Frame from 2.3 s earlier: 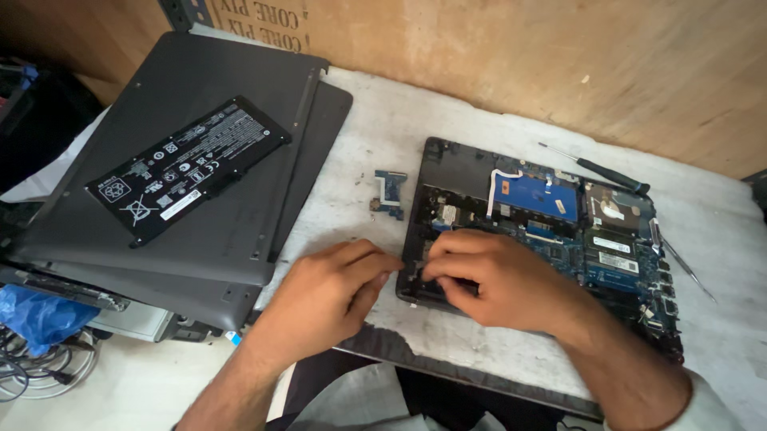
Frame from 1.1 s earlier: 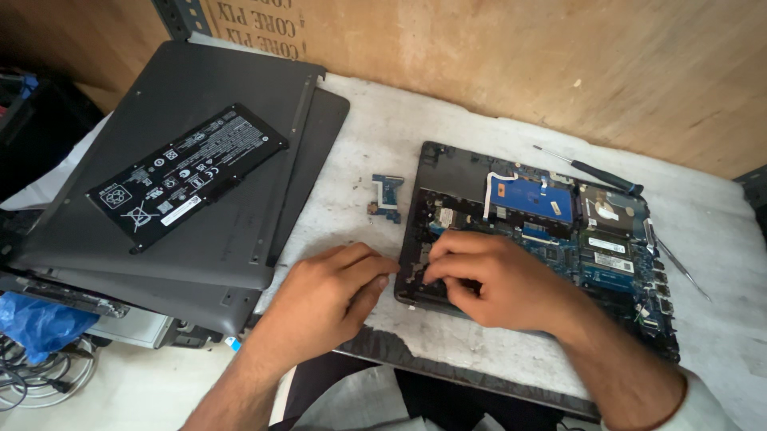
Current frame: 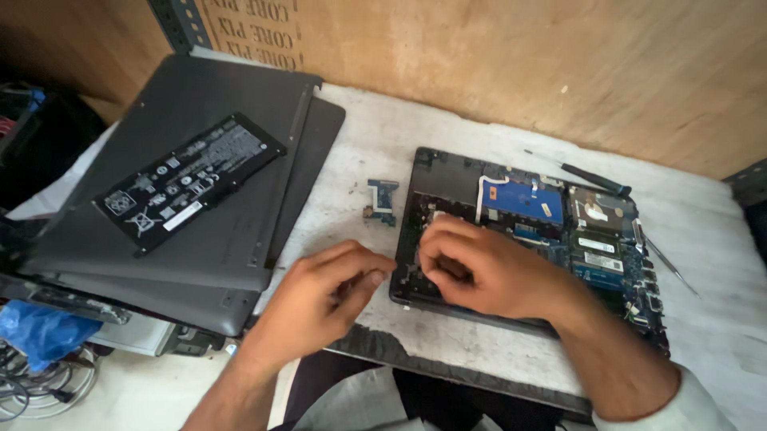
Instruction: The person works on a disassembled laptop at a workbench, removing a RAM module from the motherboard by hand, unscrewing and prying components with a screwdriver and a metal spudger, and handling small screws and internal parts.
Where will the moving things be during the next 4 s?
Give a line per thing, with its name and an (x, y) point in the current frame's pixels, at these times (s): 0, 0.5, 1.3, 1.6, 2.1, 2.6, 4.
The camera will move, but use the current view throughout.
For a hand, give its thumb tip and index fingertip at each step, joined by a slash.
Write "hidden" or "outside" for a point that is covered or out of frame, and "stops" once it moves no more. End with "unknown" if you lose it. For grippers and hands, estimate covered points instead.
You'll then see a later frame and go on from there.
left hand: (381, 280)/(392, 269) (425, 290)/(423, 274) (429, 286)/(426, 273) (428, 284)/(433, 269) (413, 259)/(417, 252) (393, 286)/(411, 274) (369, 312)/(419, 291)
right hand: (435, 280)/(433, 273) (442, 286)/(440, 284) (447, 284)/(448, 272) (451, 275)/(458, 263) (447, 288)/(446, 275) (435, 300)/(436, 286) (430, 293)/(445, 280)

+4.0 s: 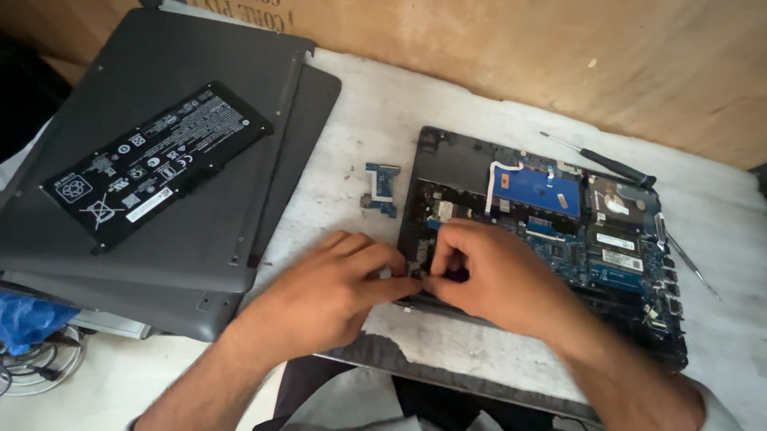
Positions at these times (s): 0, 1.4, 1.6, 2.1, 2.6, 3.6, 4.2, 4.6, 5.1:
left hand: (364, 308)/(419, 287) (372, 275)/(388, 258) stops
right hand: (430, 286)/(446, 273) (442, 285)/(418, 282) (450, 282)/(424, 281) (459, 285)/(425, 287) (464, 290)/(428, 287) (463, 285)/(427, 286) (463, 285)/(426, 285) (449, 284)/(429, 275) (437, 290)/(420, 283)

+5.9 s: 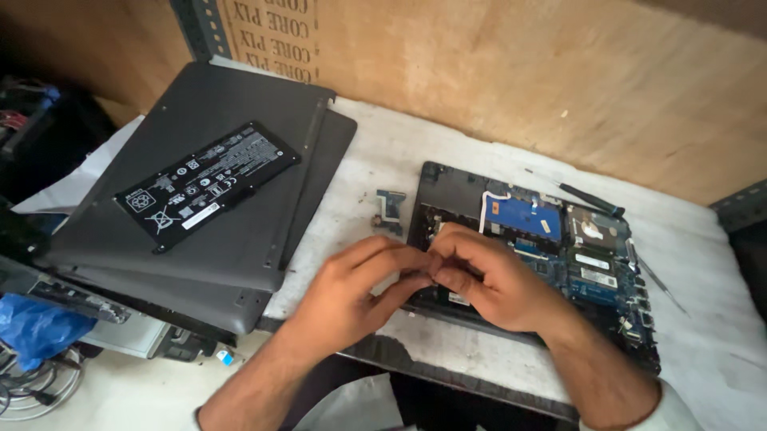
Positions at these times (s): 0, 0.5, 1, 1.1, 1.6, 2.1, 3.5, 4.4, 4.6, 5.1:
tiny silver metal part: hidden (445, 290) (511, 374) (527, 393) (544, 416) (546, 417) hidden hidden (532, 400) (535, 401)
left hand: (421, 287)/(426, 264) (438, 300)/(436, 285) (499, 373)/(506, 366) (511, 392)/(520, 385) (532, 430)/(541, 414) outside/(538, 414) (536, 421)/(522, 408) (532, 418)/(520, 396) (530, 419)/(518, 398) (525, 410)/(521, 395)
right hand: (434, 276)/(437, 273) (447, 291)/(449, 283) (522, 379)/(539, 360) (532, 392)/(554, 378) (547, 411)/(560, 396) (543, 412)/(559, 407) (545, 391)/(535, 385) (537, 390)/(533, 386) (545, 398)/(535, 389) (540, 393)/(535, 384)

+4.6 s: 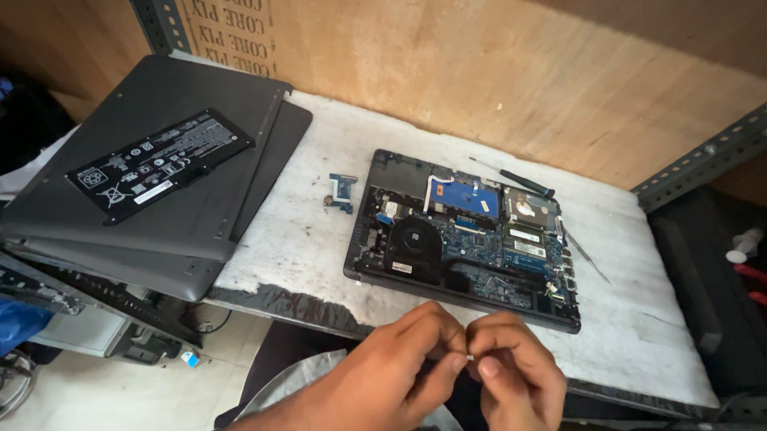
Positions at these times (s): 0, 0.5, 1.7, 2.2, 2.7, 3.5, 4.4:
tiny silver metal part: (470, 357) (474, 359) (457, 350) (460, 352) (453, 346) (481, 340) (458, 343)
left hand: (463, 369)/(453, 351) (460, 363)/(458, 351) (454, 356)/(442, 343) (451, 358)/(444, 340) (447, 352)/(435, 331) (462, 369)/(470, 346) (446, 352)/(446, 333)
right hand: (485, 358)/(477, 351) (482, 355)/(478, 349) (468, 355)/(465, 344) (472, 353)/(470, 343) (461, 353)/(459, 342) (486, 347)/(481, 333) (466, 349)/(462, 337)

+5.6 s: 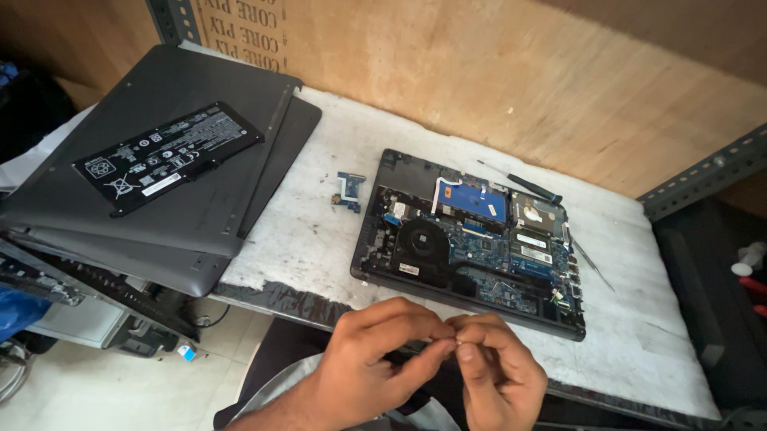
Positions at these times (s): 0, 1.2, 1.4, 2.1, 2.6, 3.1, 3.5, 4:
left hand: (447, 351)/(443, 334) (441, 342)/(443, 321) (438, 344)/(439, 326) (349, 268)/(350, 262) (365, 264)/(364, 255) (377, 282)/(381, 282) (360, 314)/(355, 304) (365, 284)/(375, 276)
right hand: (465, 346)/(462, 336) (467, 336)/(463, 328) (461, 342)/(458, 334) (472, 308)/(475, 299) (467, 284)/(469, 270) (490, 315)/(489, 301) (489, 326)/(486, 310) (486, 322)/(484, 304)

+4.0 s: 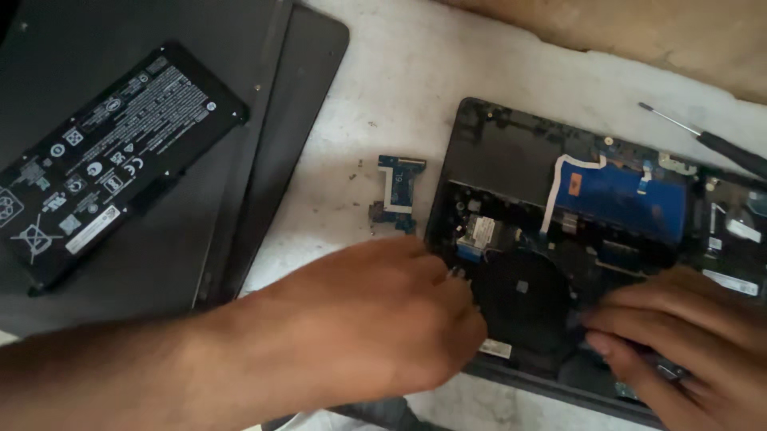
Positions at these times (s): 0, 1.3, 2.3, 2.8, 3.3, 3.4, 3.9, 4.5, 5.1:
metal spudger: hidden outside (737, 348) (612, 332) (582, 335) (591, 330) (589, 338) (603, 370) (588, 363)
left hand: (420, 352)/(436, 341) (367, 332)/(359, 332) (414, 341)/(413, 315) (421, 354)/(418, 325) (422, 353)/(419, 325) (424, 354)/(421, 326) (421, 353)/(419, 323) (425, 361)/(445, 318) (418, 356)/(438, 311)
right hand: (593, 346)/(593, 322) outside (631, 333)/(615, 307) (514, 327)/(505, 311) (497, 328)/(491, 307) (503, 326)/(500, 307) (500, 328)/(497, 311) (500, 334)/(498, 317) (487, 332)/(486, 316)

